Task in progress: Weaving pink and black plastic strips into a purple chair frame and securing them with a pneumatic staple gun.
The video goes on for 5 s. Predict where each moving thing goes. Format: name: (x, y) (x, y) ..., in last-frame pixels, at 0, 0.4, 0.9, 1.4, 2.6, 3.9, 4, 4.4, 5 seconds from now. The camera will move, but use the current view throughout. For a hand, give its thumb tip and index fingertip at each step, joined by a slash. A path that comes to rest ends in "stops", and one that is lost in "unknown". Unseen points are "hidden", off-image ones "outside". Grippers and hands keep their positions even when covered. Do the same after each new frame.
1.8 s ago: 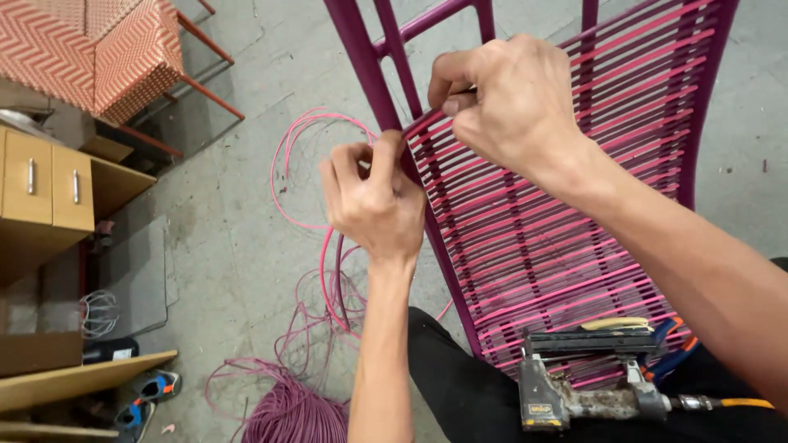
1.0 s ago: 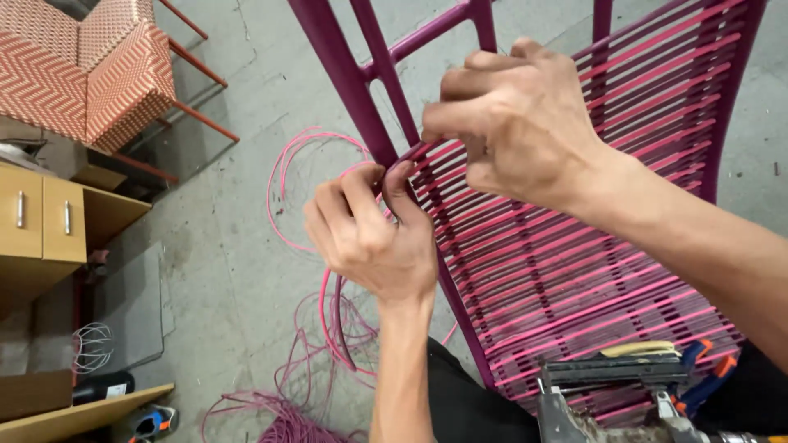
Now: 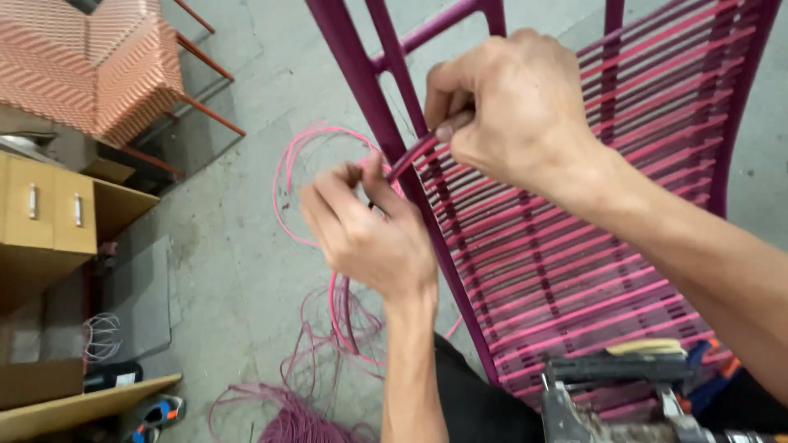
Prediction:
pneumatic staple gun: (609, 406) (609, 406) (609, 406) (609, 406) (596, 413) (529, 275) (527, 271) (522, 266) (500, 249)
pink and dark purple plastic strips: (394, 170) (396, 176) (382, 191) (389, 174) (404, 165) (389, 179) stops
left hand: (377, 155)/(357, 182) (391, 188)/(387, 187) (401, 161)/(371, 197) (390, 205)/(404, 157) (390, 181)/(428, 152) (385, 181)/(406, 163) stops
right hand: (450, 123)/(436, 120) (451, 124)/(442, 120) (447, 133)/(432, 131) (452, 131)/(435, 130) (625, 427)/(556, 382) (508, 325)/(509, 278) (507, 327)/(508, 276) (513, 330)/(509, 279) (493, 314)/(494, 268)

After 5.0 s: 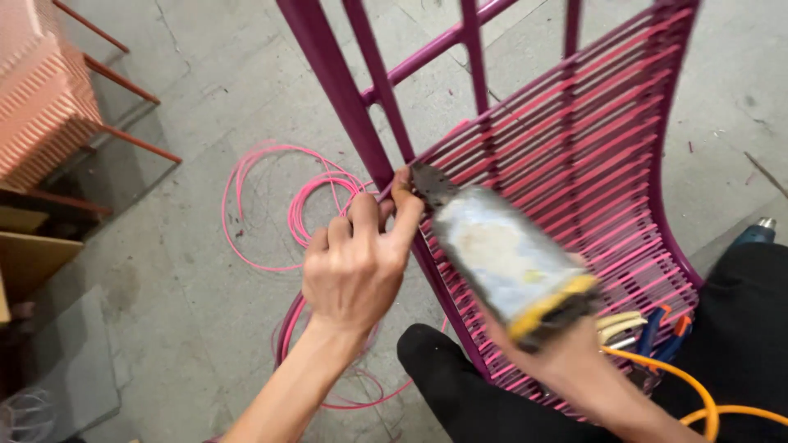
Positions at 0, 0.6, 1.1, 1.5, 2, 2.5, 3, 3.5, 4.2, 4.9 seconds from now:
pneumatic staple gun: (507, 261) (575, 435) (581, 437) (589, 423) stops
cream-handled cutting pliers: (618, 326) (618, 326) (618, 326) (611, 309) (599, 279) (493, 251) (497, 255) (506, 262) (531, 264) (610, 346)
pink and dark purple plastic strips: (382, 194) (394, 203) (406, 207) (355, 211) (377, 206) (381, 205) (383, 209) (388, 209) (365, 201) (360, 176)
left hand: (379, 203)/(396, 184) (397, 220)/(423, 172) (399, 208)/(422, 165) (358, 208)/(352, 210) (403, 187)/(391, 202) (398, 189)/(386, 198) (400, 191)/(391, 199) (404, 190)/(394, 201) (385, 192)/(370, 201) (379, 166)/(364, 194)
right hand: (488, 320)/(484, 274) outside/(524, 391) (589, 430)/(551, 396) (614, 339)/(577, 325) (589, 306)/(579, 278) (457, 236)/(463, 255) (449, 232)/(461, 254) (447, 231)/(457, 251) (463, 232)/(489, 261) (592, 352)/(579, 314)

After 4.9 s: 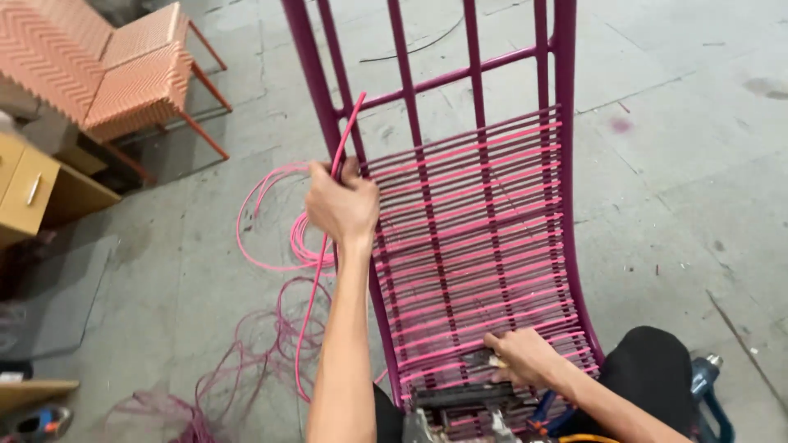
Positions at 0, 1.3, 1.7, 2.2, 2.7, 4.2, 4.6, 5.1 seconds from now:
cream-handled cutting pliers: (495, 359) (537, 382) stops
pink and dark purple plastic strips: (337, 162) (450, 199) (431, 200) (435, 181) (482, 172) (468, 204) (465, 169) (491, 185)
left hand: (350, 160)/(337, 175) (455, 191)/(443, 178) (523, 185)/(516, 166) (477, 192)/(468, 191) (467, 193)/(465, 175) (460, 209)/(456, 216) (447, 185)/(439, 183) (488, 198)/(485, 186)
right hand: (494, 382)/(494, 348) (467, 191)/(465, 193) (465, 188)/(471, 186) (487, 160)/(487, 167) (525, 147)/(526, 157) (528, 177)/(514, 176) (531, 137)/(528, 139) (510, 175)/(509, 172)

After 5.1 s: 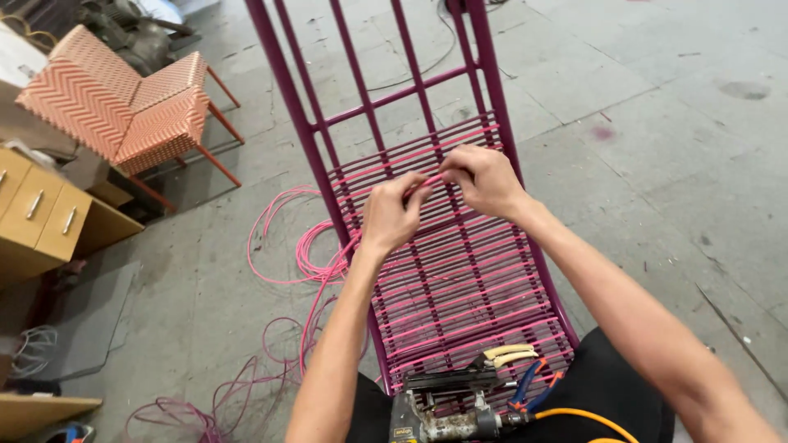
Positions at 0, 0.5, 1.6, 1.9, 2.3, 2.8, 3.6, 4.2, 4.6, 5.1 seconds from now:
pink and dark purple plastic strips: (431, 180) (467, 138) (472, 135) (474, 136) (475, 138) (478, 140) (473, 136) (481, 139) (480, 149) (475, 179)
left hand: (428, 191)/(425, 182) (459, 148)/(461, 141) (449, 156)/(464, 133) (449, 156)/(462, 135) (454, 153)/(474, 131) (464, 143)/(477, 129) (458, 140)/(465, 137) (470, 142)/(475, 136) (465, 151)/(465, 149) (454, 177)/(475, 166)
right hand: (448, 171)/(447, 168) (492, 123)/(491, 118) (504, 136)/(486, 124) (502, 136)/(487, 123) (498, 139)/(486, 127) (497, 140)/(494, 137) (502, 120)/(502, 103) (495, 140)/(484, 128) (500, 138)/(491, 122) (501, 169)/(499, 170)

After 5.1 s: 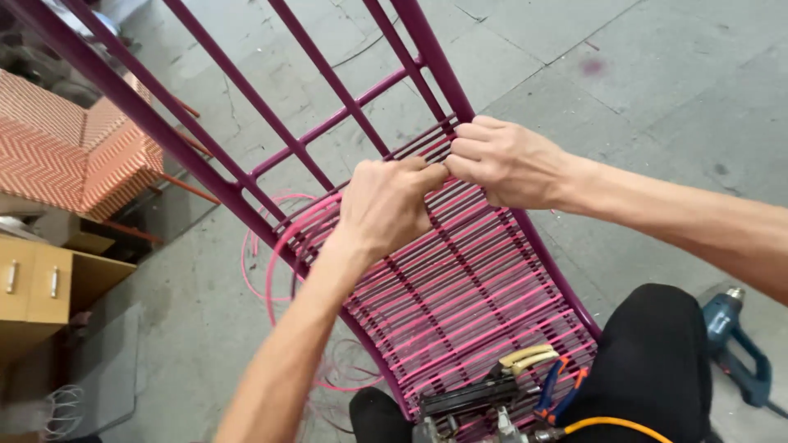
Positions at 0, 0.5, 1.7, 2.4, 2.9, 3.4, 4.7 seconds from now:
pneumatic staple gun: (468, 413) (468, 413) (468, 413) (477, 363) (483, 330) (535, 191) (520, 192)
pink and dark purple plastic strips: (443, 180) (431, 126) (438, 124) (435, 113) (434, 114) (434, 119) (434, 122)
left hand: (417, 185)/(439, 166) (416, 140)/(427, 117) (416, 144)/(431, 133) (418, 131)/(429, 120) (413, 136)/(423, 124) (409, 146)/(425, 129) (413, 158)/(426, 128)
right hand: (474, 158)/(470, 160) (454, 96)/(449, 87) (506, 124)/(497, 106) unknown

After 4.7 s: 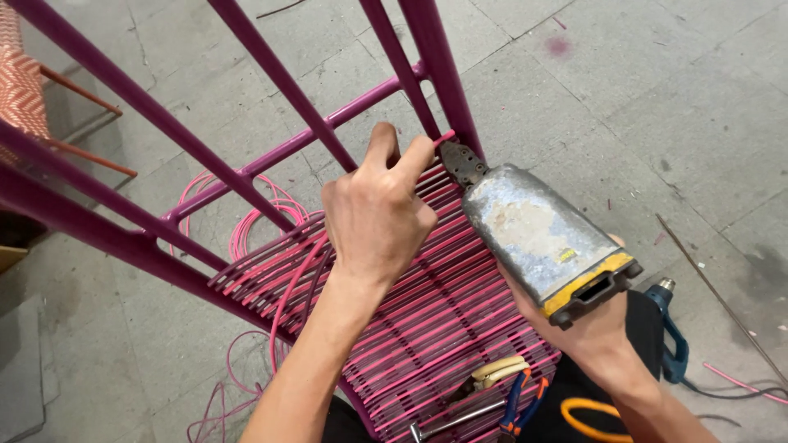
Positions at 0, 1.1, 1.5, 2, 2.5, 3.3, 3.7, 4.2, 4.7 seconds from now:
pneumatic staple gun: (542, 240) (489, 435) outside outside stops
pink and dark purple plastic strips: (436, 141) (368, 188) (358, 195) (378, 196) (372, 203) (362, 192) stops
left hand: (405, 186)/(426, 150) (369, 193)/(354, 191) (342, 204)/(336, 194) (376, 201)/(369, 193) (372, 220)/(374, 197) (346, 210)/(335, 204) (328, 237)/(330, 196) (337, 221)/(352, 204) (345, 218)/(353, 208)
right hand: (508, 267)/(506, 239) outside/(462, 409) outside/(453, 418) (363, 351)/(365, 329) (343, 270)/(336, 280) (402, 165)/(389, 166) (405, 166)/(386, 175) (405, 172)/(388, 174) (405, 161)/(391, 174)

